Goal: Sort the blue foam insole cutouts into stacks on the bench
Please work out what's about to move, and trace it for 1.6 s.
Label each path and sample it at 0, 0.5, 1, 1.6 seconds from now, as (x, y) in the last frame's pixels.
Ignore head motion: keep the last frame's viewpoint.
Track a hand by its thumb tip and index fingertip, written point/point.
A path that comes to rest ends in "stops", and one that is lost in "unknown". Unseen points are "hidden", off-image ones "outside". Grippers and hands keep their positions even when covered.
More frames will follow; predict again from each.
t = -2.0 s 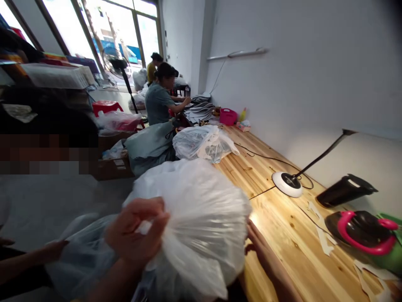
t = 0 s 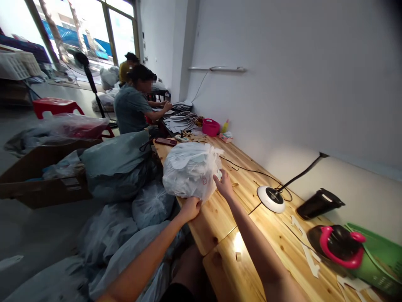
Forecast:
translucent plastic bag for cutouts: (192, 170) (188, 210) (217, 204) (224, 208)
right hand: (215, 176)/(218, 170) (230, 191)/(229, 192) (283, 217)/(275, 205) (291, 287)/(293, 288)

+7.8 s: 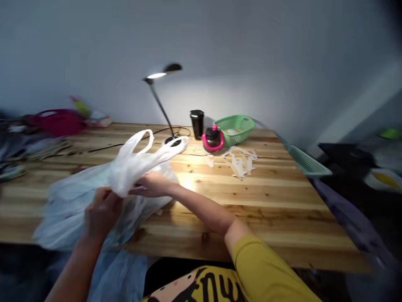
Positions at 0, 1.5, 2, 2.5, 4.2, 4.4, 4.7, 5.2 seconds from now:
translucent plastic bag for cutouts: (100, 201) (105, 212) (121, 199) (114, 202) hidden (119, 204) (101, 209) (103, 206)
left hand: (121, 195)/(122, 195) (63, 234)/(39, 216) (70, 177)/(69, 171) (60, 250)/(70, 225) unknown
right hand: (133, 193)/(134, 189) (174, 184)/(176, 185) unknown

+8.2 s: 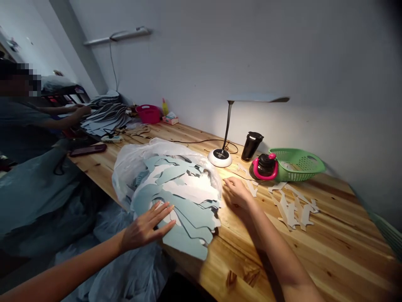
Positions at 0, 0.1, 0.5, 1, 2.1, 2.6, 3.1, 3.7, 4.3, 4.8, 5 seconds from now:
pile of blue and white foam cutouts: (179, 201) (182, 207) (199, 211) (202, 209) (206, 211) (213, 210) stops
white-backed hooked foam cutout: hidden hidden hidden hidden (244, 247) (271, 269) (286, 271) stops
white-backed hooked foam cutout: hidden hidden hidden hidden (246, 252) (275, 268) outside outside stops
white-backed hooked foam cutout: hidden hidden hidden hidden hidden hidden hidden (222, 210) (297, 234) outside outside
left hand: (161, 226)/(175, 224) (168, 236)/(180, 236) (183, 217)/(196, 227) (186, 213)/(182, 198) (194, 211)/(180, 197) (210, 223)/(203, 206) (217, 225)/(218, 213) (207, 223)/(207, 209) (208, 223)/(208, 209) (206, 221)/(208, 206) (202, 221)/(205, 205)
right hand: (223, 180)/(219, 181) (211, 191)/(209, 185) (212, 230)/(220, 212) (202, 225)/(210, 218) (232, 219)/(225, 216) (262, 237)/(269, 224) (337, 265)/(338, 260) (219, 218)/(222, 210) (287, 240)/(297, 227) (262, 242)/(267, 226) (215, 218)/(226, 198)

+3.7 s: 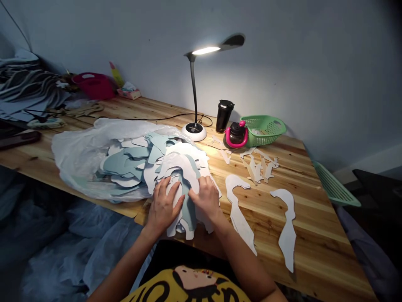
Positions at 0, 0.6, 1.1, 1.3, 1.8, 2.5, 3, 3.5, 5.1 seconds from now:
white-backed hooked foam cutout: (193, 180) (256, 186) (292, 235) (292, 235) (292, 235) (292, 235) (292, 235) (292, 235) hidden
blue hooked foam cutout: hidden hidden hidden hidden hidden (201, 190) (205, 181) (193, 197) (244, 218)
blue hooked foam cutout: hidden hidden hidden hidden hidden (204, 195) (208, 186) (199, 202) (344, 245)
left hand: (181, 195)/(180, 183) (181, 195)/(181, 183) (179, 194)/(180, 180) (176, 194)/(177, 179) (174, 196)/(177, 180) (193, 198)/(194, 182) (192, 185)/(189, 177) (195, 185)/(186, 175) (193, 188)/(182, 174)
right hand: (192, 188)/(196, 181) (249, 193)/(257, 181) (230, 199)/(235, 186) (188, 189)/(198, 170) (191, 182)/(196, 168) (197, 177)/(195, 173) (199, 180)/(198, 173) (197, 179)/(195, 171) (305, 236)/(307, 220)

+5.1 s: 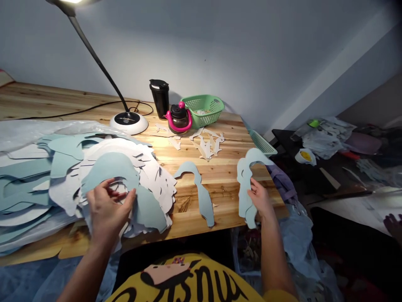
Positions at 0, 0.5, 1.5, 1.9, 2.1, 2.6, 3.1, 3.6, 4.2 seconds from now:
blue hooked foam cutout: (203, 195) (204, 195) (198, 182) stops
blue hooked foam cutout: (247, 185) (240, 186) (235, 177) (238, 178) (239, 178) (239, 182) stops
cream flat template piece: hidden hidden hidden hidden hidden hidden (207, 146) (210, 155) (198, 196)
left hand: (135, 188)/(115, 178) (201, 205)/(205, 196) (197, 204)/(199, 194) (198, 204)/(197, 193) (197, 205)/(197, 194) (197, 205)/(197, 194) (196, 213)/(192, 193) (193, 218)/(195, 209) (187, 226)/(191, 225)
right hand: (245, 188)/(247, 176) (235, 188)/(232, 176) (229, 188)/(231, 173) (240, 192)/(239, 178) (241, 192)/(240, 177) (236, 179)/(236, 171) (206, 154)/(203, 155) (220, 176)/(213, 170) (198, 223)/(191, 219)

